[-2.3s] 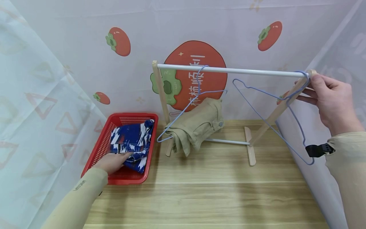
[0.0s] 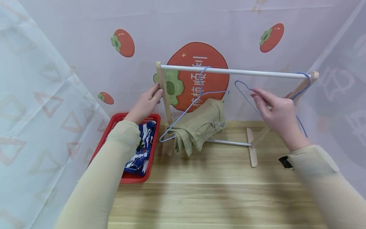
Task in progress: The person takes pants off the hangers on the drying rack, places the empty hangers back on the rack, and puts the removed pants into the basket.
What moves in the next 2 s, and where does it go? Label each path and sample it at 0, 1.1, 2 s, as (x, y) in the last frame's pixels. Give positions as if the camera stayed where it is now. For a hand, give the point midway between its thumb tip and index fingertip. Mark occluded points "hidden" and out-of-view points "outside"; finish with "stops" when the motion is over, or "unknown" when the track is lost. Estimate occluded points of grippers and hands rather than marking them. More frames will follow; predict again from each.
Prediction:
right hand: (252, 93) (201, 117) (179, 118)

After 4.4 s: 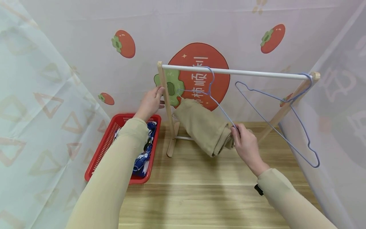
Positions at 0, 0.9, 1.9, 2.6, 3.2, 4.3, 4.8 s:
khaki pants: (204, 127) (205, 129) (203, 133) (204, 141) (204, 147) (206, 139) (207, 138)
blue wire hanger: (208, 108) (209, 108) (215, 106) (216, 115) (215, 119) (218, 113) (220, 113)
left hand: (162, 86) (162, 86) (161, 85) (161, 85) (161, 85) (177, 125) (198, 152)
right hand: (231, 130) (234, 127) (245, 127) (247, 135) (245, 139) (247, 134) (249, 135)

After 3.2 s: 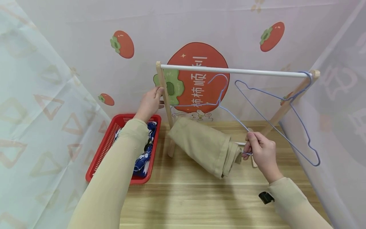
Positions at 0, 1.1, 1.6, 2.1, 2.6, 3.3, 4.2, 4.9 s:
khaki pants: (204, 146) (207, 139) (207, 138) (206, 139) (205, 144) (204, 143) (205, 143) (204, 139)
blue wire hanger: (215, 119) (218, 113) (220, 112) (220, 113) (220, 115) (218, 118) (211, 124) (209, 131)
left hand: (161, 86) (177, 125) (199, 152) (207, 153) (196, 141) (192, 131) (192, 129) (192, 124)
right hand: (245, 138) (247, 133) (250, 134) (250, 135) (250, 137) (250, 139) (242, 144) (243, 148)

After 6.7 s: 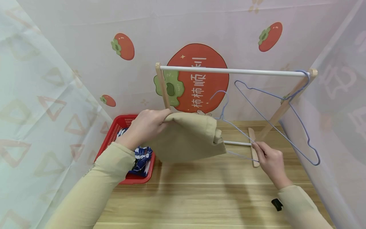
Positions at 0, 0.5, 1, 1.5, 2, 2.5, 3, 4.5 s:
khaki pants: (185, 136) (173, 137) (163, 141) (155, 141) (146, 138) (136, 132) (128, 123) (124, 106)
blue wire hanger: (223, 132) (237, 119) (253, 109) (256, 112) stops
left hand: (170, 120) (156, 122) (145, 123) (140, 124) (132, 122) (122, 115) (112, 106) (110, 85)
right hand: (252, 147) (270, 139) (283, 131) (282, 134) (287, 131) (245, 152) (222, 175) (215, 202)

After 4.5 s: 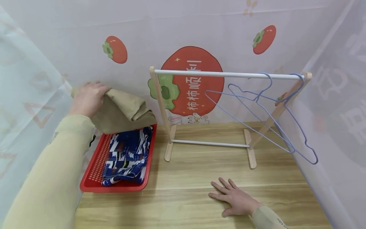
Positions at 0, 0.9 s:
khaki pants: (117, 111) (123, 130)
left hand: (102, 89) (101, 124)

